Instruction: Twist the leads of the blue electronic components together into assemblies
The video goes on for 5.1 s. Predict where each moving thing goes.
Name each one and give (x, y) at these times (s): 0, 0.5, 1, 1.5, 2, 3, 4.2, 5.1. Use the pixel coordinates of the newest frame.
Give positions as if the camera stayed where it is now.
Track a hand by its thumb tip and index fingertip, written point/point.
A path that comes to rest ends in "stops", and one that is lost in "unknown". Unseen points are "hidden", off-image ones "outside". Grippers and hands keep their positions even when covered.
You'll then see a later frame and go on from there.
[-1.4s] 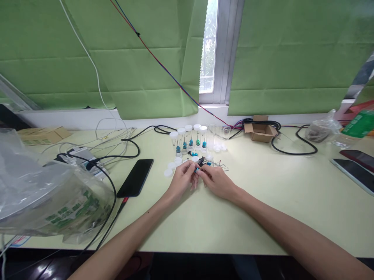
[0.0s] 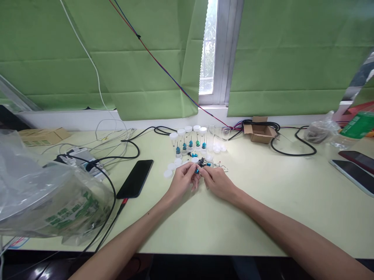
right hand: (201, 169)/(206, 181) (198, 174)/(198, 172) (200, 172)/(206, 180) (200, 171)/(208, 180) (200, 172)/(209, 181) (199, 172)/(209, 180) (200, 170)/(208, 183) (199, 172)/(204, 179)

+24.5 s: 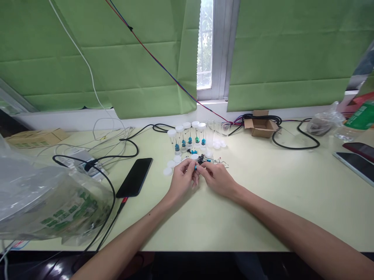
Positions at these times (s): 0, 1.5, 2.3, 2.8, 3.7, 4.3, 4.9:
right hand: (199, 167)/(202, 176) (199, 170)/(198, 169) (199, 167)/(202, 175) (199, 170)/(203, 178) (199, 172)/(198, 169) (199, 169)/(205, 179) (197, 171)/(198, 170)

